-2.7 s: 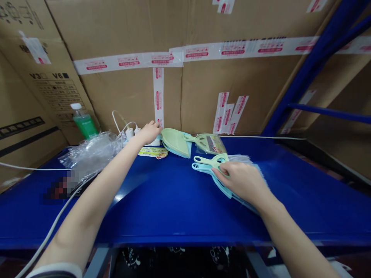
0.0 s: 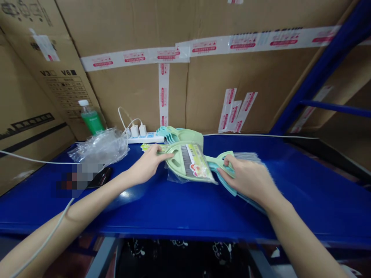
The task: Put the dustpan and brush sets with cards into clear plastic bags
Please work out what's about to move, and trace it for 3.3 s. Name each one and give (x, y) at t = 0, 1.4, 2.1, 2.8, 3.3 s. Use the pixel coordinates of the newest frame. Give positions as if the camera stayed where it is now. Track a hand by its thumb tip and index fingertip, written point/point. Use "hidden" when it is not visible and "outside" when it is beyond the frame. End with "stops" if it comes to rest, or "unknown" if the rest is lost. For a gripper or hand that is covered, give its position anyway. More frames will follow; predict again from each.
bagged green dustpan and brush set with card: (188, 162) (164, 181) stops
left hand: (157, 159)/(173, 156) (141, 175)/(154, 175) stops
right hand: (220, 166)/(225, 166) (179, 162)/(178, 161) (193, 155)/(190, 162) (186, 172)/(187, 176) (185, 176)/(188, 178)

